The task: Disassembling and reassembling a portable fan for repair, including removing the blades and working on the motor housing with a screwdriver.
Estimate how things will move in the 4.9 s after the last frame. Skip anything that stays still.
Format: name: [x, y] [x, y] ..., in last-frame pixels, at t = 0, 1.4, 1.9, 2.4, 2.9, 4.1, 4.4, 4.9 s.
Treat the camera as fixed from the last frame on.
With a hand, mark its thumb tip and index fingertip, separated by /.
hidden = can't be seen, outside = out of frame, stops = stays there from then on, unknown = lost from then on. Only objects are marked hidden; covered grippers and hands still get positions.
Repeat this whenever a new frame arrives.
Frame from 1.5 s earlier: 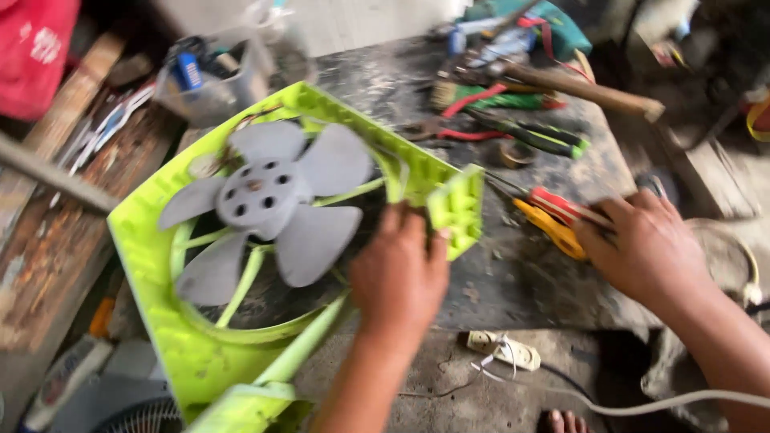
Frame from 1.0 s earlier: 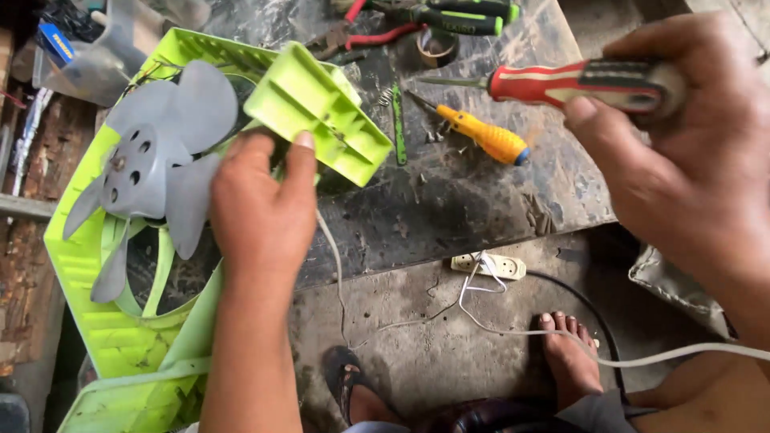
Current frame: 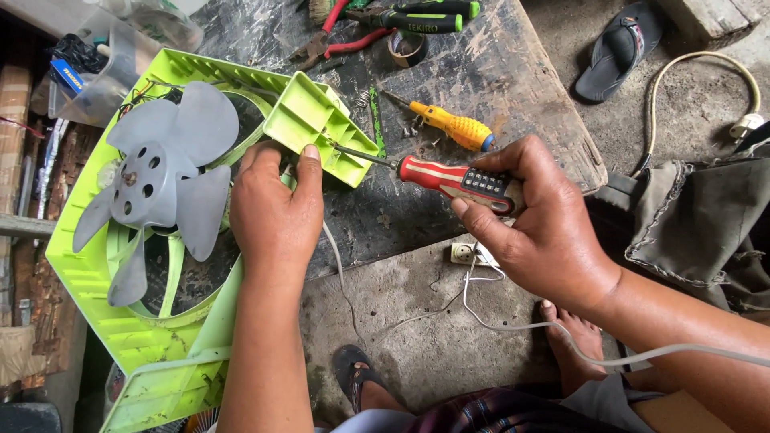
lime green ribbed plastic fan foot: [320, 130] [310, 128] [308, 129] [309, 128] [314, 125] [319, 113] [271, 92] [249, 163]
red stars-and-stripes screwdriver: [439, 177] [421, 173] [422, 170] [419, 176] [416, 172] [435, 135] [456, 116] [445, 168]
left hand: [307, 151]/[298, 155] [296, 147]/[288, 156] [296, 152]/[291, 162] [298, 154]/[297, 165] [293, 149]/[292, 155] [296, 140]/[301, 140] [253, 135]/[263, 131] [253, 211]/[257, 177]
right hand: [460, 203]/[485, 176] [429, 200]/[434, 168] [444, 191]/[440, 173] [437, 199]/[426, 169] [440, 190]/[434, 165] [463, 151]/[472, 121] [494, 131]/[513, 84] [493, 185]/[498, 118]

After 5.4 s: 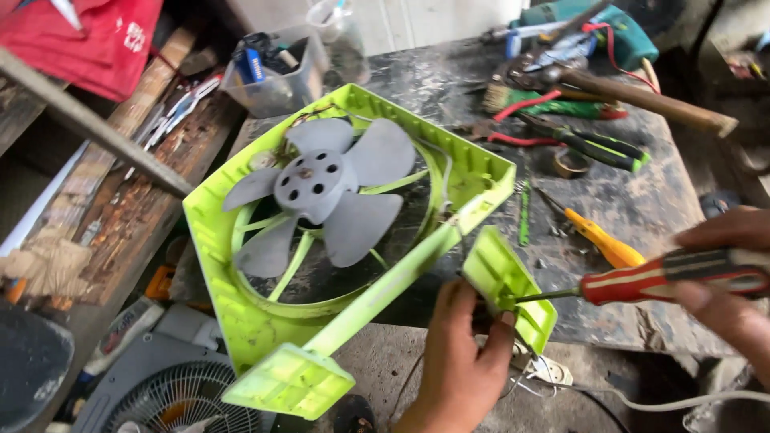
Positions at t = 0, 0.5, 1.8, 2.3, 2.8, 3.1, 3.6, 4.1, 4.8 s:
lime green ribbed plastic fan foot: [510, 291] [509, 284] [554, 275] [552, 274] [553, 271] [551, 271] [558, 275] [528, 254] [513, 242]
red stars-and-stripes screwdriver: [638, 283] [622, 252] [618, 259] [643, 251] [703, 279] [689, 279] [667, 313] [636, 266] [642, 264]
left hand: [508, 318]/[502, 296] [512, 312]/[469, 286] [519, 225]/[493, 202] [538, 249]/[526, 224] [558, 282]/[538, 284] [559, 280]/[549, 282] [559, 286]/[548, 293] [527, 267]/[516, 271] [511, 260]/[512, 252]
right hand: [682, 283]/[687, 234] [675, 254]/[691, 240] [655, 284]/[693, 268] [695, 272]/[724, 259] [758, 279]/[767, 256] [731, 287]/[751, 266] [698, 364]/[698, 338] [687, 276]/[684, 262] [682, 296]/[690, 250]

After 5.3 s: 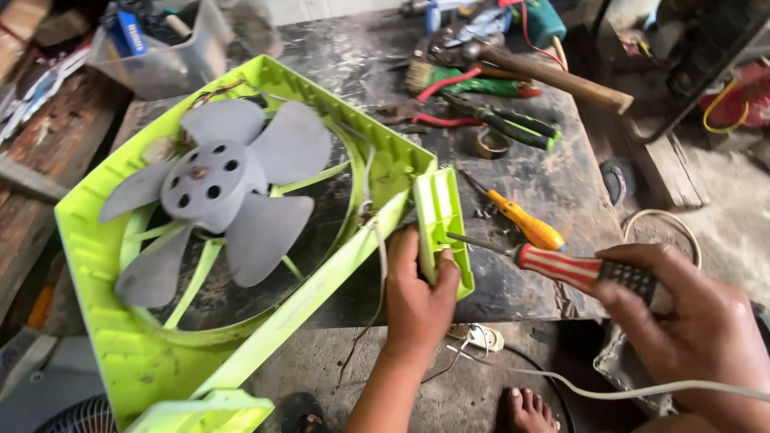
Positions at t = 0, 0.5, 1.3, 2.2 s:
lime green ribbed plastic fan foot: [443, 233] [442, 237] [387, 282] [469, 308]
red stars-and-stripes screwdriver: [559, 267] [555, 290] [619, 276] [604, 276]
left hand: [446, 253]/[442, 236] [449, 258]/[445, 242] [406, 296]/[375, 264] [475, 346]/[438, 244]
right hand: [597, 291]/[607, 261] [584, 333]/[588, 289] [640, 320]/[651, 275] [627, 312]/[639, 273]

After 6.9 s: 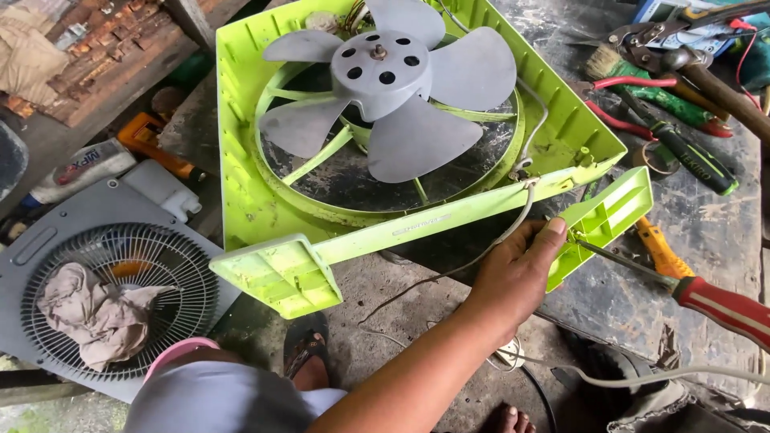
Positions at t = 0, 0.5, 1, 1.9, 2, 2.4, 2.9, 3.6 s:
lime green ribbed plastic fan foot: [596, 226] [613, 243] [593, 246] [584, 242] [576, 248] [591, 247] [589, 252] [661, 219]
red stars-and-stripes screwdriver: hidden hidden [755, 308] [600, 270] [639, 251] [673, 250] [642, 262] outside
left hand: [556, 221]/[563, 235] [602, 270]/[574, 224] [574, 284]/[560, 208] [572, 279]/[543, 203] [568, 268]/[549, 205] [576, 285]/[557, 206] [590, 287]/[558, 204] [626, 251]/[615, 190]

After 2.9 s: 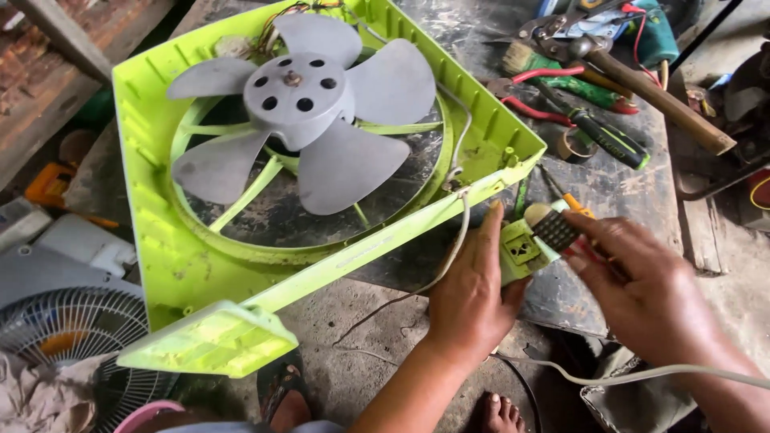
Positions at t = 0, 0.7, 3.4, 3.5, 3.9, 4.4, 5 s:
lime green ribbed plastic fan foot: [527, 247] [581, 210] hidden [542, 210] [562, 245] [515, 278] [513, 274]
red stars-and-stripes screwdriver: [575, 247] [733, 240] hidden hidden [588, 252] [760, 265] [651, 304]
left hand: [534, 278]/[491, 206] [555, 246]/[538, 187] unknown
right hand: [571, 262]/[566, 211] [721, 242]/outside unknown

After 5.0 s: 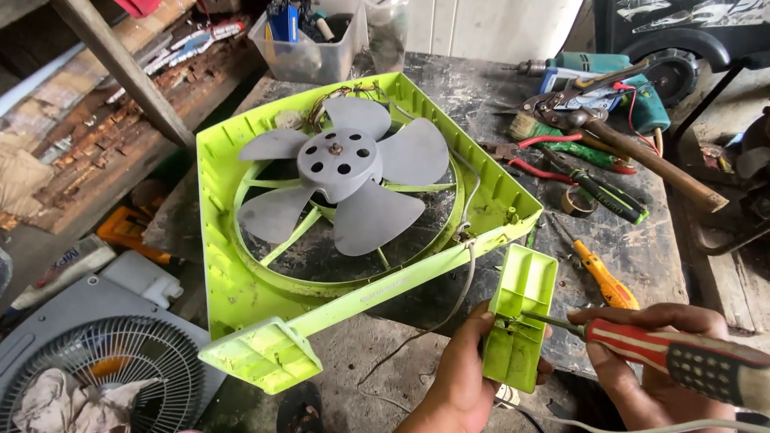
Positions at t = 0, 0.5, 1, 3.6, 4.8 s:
lime green ribbed plastic fan foot: [520, 318] [523, 313] [523, 311] [531, 297] [535, 300]
red stars-and-stripes screwdriver: [632, 343] [629, 319] [629, 330] [668, 352] [670, 350]
left hand: [492, 314]/[527, 304] [497, 310]/[528, 297] [502, 305]/[521, 292] [511, 299]/[521, 289] [518, 299]/[526, 287]
right hand: [595, 341]/[640, 323] [587, 323]/[617, 309] [583, 331]/[652, 297] [718, 396]/[710, 348] [720, 393]/[721, 356]

